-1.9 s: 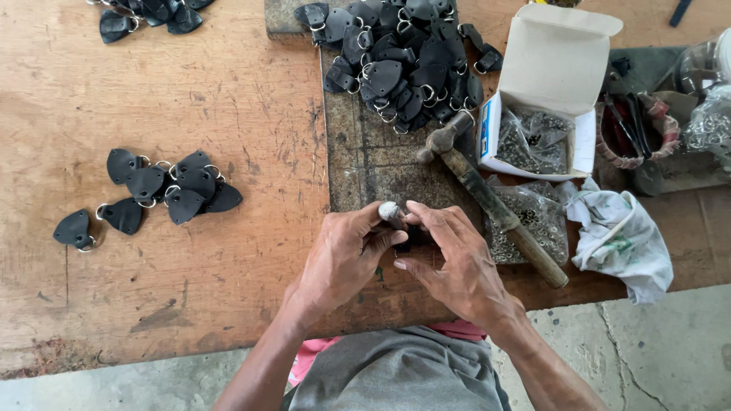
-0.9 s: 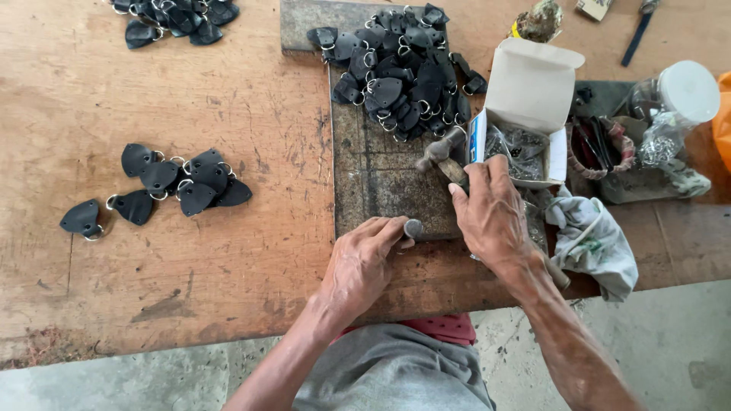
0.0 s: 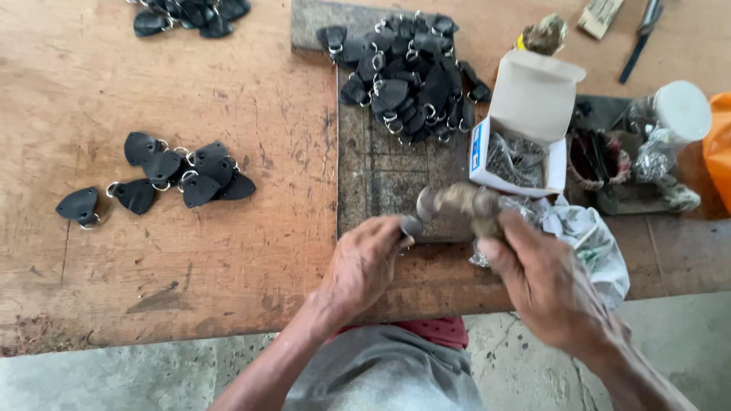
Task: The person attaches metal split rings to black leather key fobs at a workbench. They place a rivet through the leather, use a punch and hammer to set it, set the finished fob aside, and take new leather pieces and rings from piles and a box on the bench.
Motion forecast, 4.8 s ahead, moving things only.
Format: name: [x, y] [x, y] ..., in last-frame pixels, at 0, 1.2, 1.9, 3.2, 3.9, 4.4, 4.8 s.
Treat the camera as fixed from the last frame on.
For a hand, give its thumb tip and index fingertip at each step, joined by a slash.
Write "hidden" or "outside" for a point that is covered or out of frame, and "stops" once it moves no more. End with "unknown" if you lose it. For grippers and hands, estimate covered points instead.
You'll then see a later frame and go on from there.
ball-peen hammer with wooden handle: [503, 237] [466, 213] stops
steel rivet punch: [409, 228] [392, 207] hidden hidden [390, 216] stops
black leather key fob with ring: hidden [424, 254] [289, 193] [259, 190] stops
black leather key fob with ring: hidden hidden hidden [403, 223] [432, 258] [440, 262] [442, 267]
left hand: [397, 227]/[406, 220] [395, 220]/[383, 215] [396, 247]/[398, 233] [382, 250]/[397, 203] [418, 263]/[420, 246] [423, 268]/[428, 255] [420, 270]/[430, 261]
right hand: [480, 246]/[484, 244] [435, 275]/[440, 278] [333, 195]/[319, 182] [409, 226]/[406, 213] [496, 275]/[493, 261] [492, 260]/[495, 254] [492, 259]/[495, 254]

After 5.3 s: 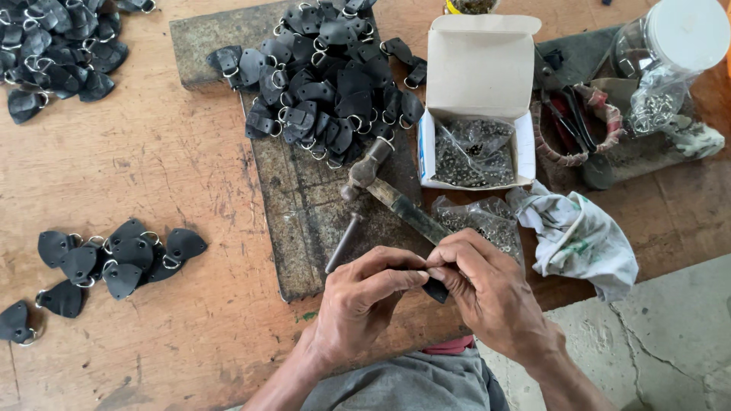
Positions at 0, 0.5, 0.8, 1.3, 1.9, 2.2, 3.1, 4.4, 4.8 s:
steel rivet punch: [344, 242] [344, 242] [344, 242] [344, 242] [344, 242] [344, 242] [344, 242] [298, 243] [329, 247]
black leather key fob with ring: [433, 287] [429, 247] [424, 232] [423, 233] [421, 211] [423, 211] [432, 259] [361, 253] [369, 256]
left hand: [405, 286]/[423, 274] [414, 251]/[413, 235] [414, 240]/[410, 237] [406, 243]/[409, 237] [410, 231]/[416, 226] [411, 232]/[416, 227] [418, 266]/[403, 247] [333, 251]/[330, 237] [354, 257]/[351, 245]
right hand: [433, 270]/[435, 264] [464, 242]/[454, 228] [479, 170]/[475, 162] [482, 161]/[479, 153] [431, 230]/[425, 222] [429, 232]/[424, 224] [443, 267]/[440, 247] [363, 288]/[362, 214] [360, 291]/[359, 218]

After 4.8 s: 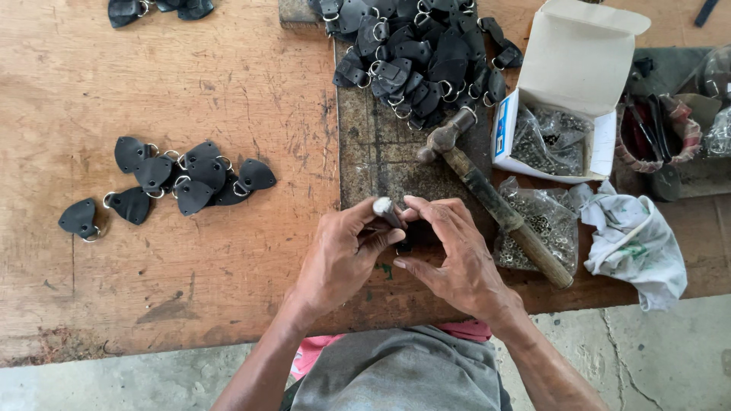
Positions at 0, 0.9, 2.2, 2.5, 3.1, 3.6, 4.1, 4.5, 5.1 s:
ball-peen hammer with wooden handle: [493, 202] [494, 198] [612, 255] [539, 203] [482, 200] stops
steel rivet punch: [389, 213] [412, 226] [440, 214] [397, 189] [392, 183] [410, 201] [420, 201] [438, 205] [405, 195]
black leather key fob with ring: [413, 234] hidden hidden [420, 215] [423, 234] [443, 261] [407, 251] [237, 166] [237, 166]
left hand: [401, 232]/[399, 220] [386, 253]/[411, 218] [423, 223]/[431, 208] [409, 200]/[406, 195] [405, 194]/[390, 197] [417, 220]/[397, 210] [428, 227]/[420, 218] [433, 246]/[432, 218] [400, 167]/[394, 168]
right hand: [395, 267]/[410, 196] [459, 209]/[475, 167] [639, 283]/[604, 272] [526, 204]/[529, 167] [423, 251]/[422, 227] [461, 269]/[462, 268] [425, 248]/[426, 226] [323, 214]/[305, 186] [412, 247]/[405, 231]

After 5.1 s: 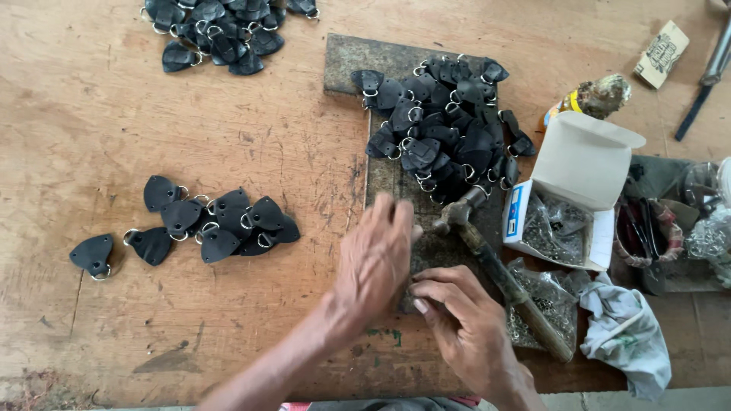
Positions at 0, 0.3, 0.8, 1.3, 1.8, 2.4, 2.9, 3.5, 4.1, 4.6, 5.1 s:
black leather key fob with ring: [420, 153] [427, 158] [428, 189] [496, 272] [504, 299] [500, 298] [502, 308] [497, 317] [486, 291] [485, 277] [483, 258]
left hand: [409, 222]/[403, 223] [400, 170]/[411, 138] [397, 192]/[404, 183] [458, 277]/[456, 253] [457, 297]/[461, 288] [455, 294]/[463, 283] [445, 300]/[461, 295] [454, 308]/[463, 297] [455, 297]/[449, 287] [451, 291]/[451, 279] [449, 275]/[448, 267]
right hand: [413, 302]/[408, 285] [403, 299]/[401, 267] [437, 301]/[445, 272] [491, 302]/[499, 291] [512, 300]/[514, 292] [515, 301]/[520, 297] [521, 298]/[524, 296] [475, 297]/[480, 292] [539, 264]/[533, 252] [529, 242]/[525, 233] [538, 236]/[537, 231]

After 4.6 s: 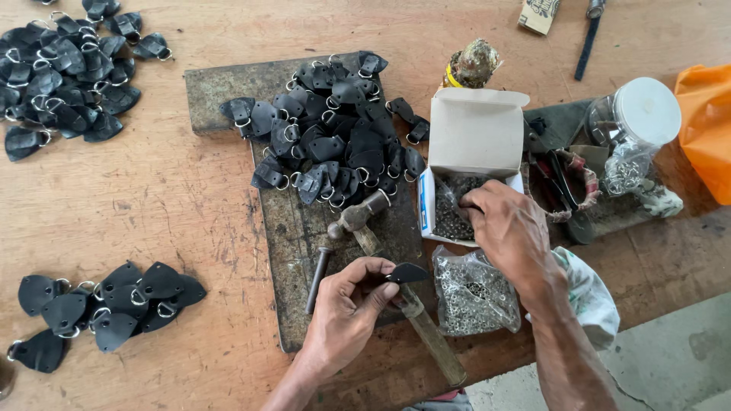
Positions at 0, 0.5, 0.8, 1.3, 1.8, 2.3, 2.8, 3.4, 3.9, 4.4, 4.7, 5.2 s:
steel rivet punch: [316, 281] [316, 281] [316, 281] [316, 281] [316, 281] [316, 281] [319, 258] [321, 239] [285, 250] [307, 267] [315, 280] [324, 283]
black leather key fob with ring: [407, 273] [403, 253] [404, 250] [405, 250] [417, 262] [412, 267] [425, 262] [408, 280] [368, 264] [355, 285] [358, 287] [364, 288]
left hand: [398, 287]/[398, 275] [392, 272]/[392, 263] [398, 271]/[398, 262] [398, 267]/[398, 262] [404, 278]/[400, 259] [402, 281]/[395, 268] [368, 245]/[356, 236] [323, 245]/[317, 233] [314, 242]/[302, 230] [336, 266]/[331, 255] [341, 286]/[337, 274] [347, 289]/[344, 274]
right hand: [473, 213]/[467, 205] [471, 208]/[469, 204] [416, 269]/[405, 260] [408, 267]/[403, 260] [419, 270]/[429, 247] [419, 279]/[422, 258] [431, 275]/[433, 249] [417, 285]/[411, 263] [374, 303]/[369, 245] [359, 317]/[351, 250] stops

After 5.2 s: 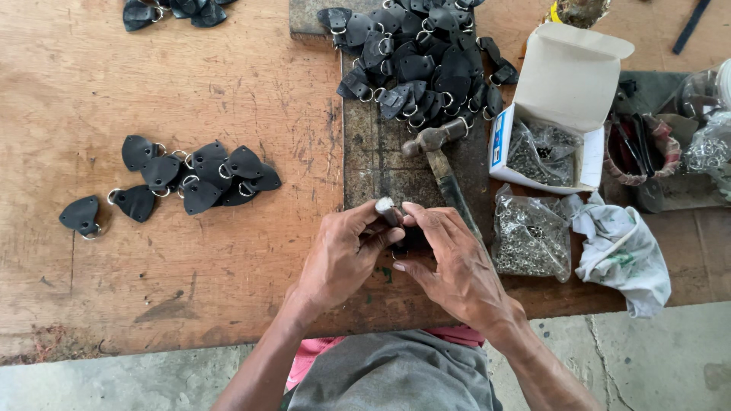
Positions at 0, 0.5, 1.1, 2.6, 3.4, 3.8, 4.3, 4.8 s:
ball-peen hammer with wooden handle: [460, 212] [462, 208] [526, 245] [487, 210] stops
steel rivet punch: [389, 213] [407, 221] [429, 218] [387, 195] [400, 207] stops
black leather key fob with ring: [411, 237] hidden hidden [418, 238] [419, 233] [215, 166] [251, 184] [251, 184]
left hand: [400, 231]/[398, 218] [408, 237]/[409, 222] [425, 228]/[422, 215] [396, 206]/[382, 209] [399, 252]/[408, 215] [288, 195]/[261, 153] [368, 125]/[372, 85] [401, 142]/[420, 115]
right hand: [398, 269]/[408, 201] [435, 194]/[463, 164] [524, 251]/[516, 243] [407, 258]/[413, 227] [423, 243]/[435, 225] [398, 236]/[403, 219] [402, 232]/[408, 215] [429, 251]/[427, 233]

